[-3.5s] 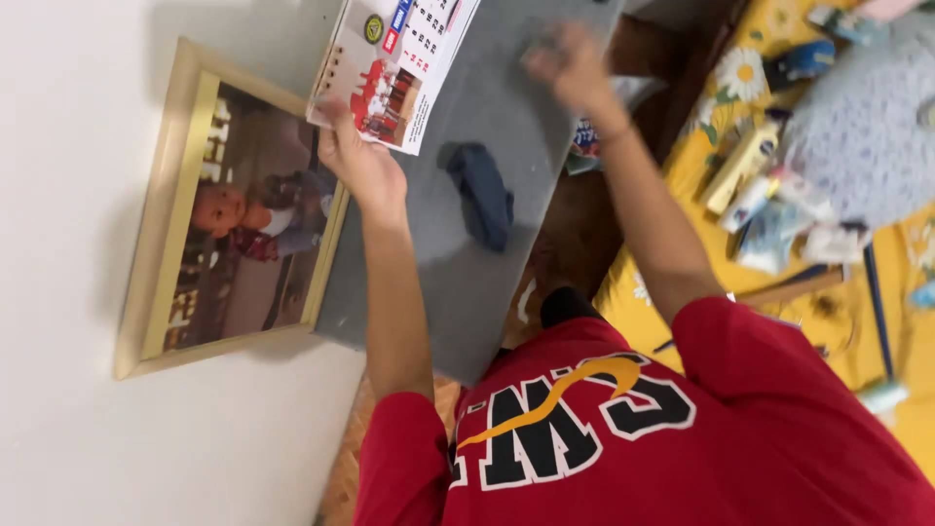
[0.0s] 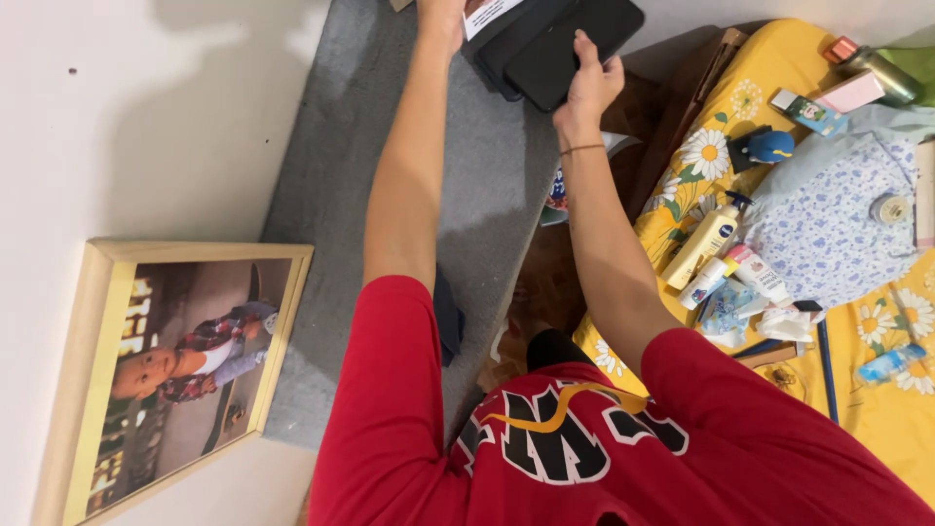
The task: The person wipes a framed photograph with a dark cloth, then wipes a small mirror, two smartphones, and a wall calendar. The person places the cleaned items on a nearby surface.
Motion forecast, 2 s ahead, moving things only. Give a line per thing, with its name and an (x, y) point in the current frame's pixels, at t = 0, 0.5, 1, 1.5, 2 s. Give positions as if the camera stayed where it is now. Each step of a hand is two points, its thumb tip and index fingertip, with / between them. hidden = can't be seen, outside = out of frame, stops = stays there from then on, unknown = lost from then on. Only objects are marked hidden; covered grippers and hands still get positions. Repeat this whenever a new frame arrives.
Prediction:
black smartphone: (573, 50) (557, 50) (542, 62) (537, 79) hidden
right hand: (579, 37)/(583, 36) (563, 40)/(570, 40) (557, 39)/(565, 76) (563, 50)/(560, 64) (574, 113)/(575, 116)

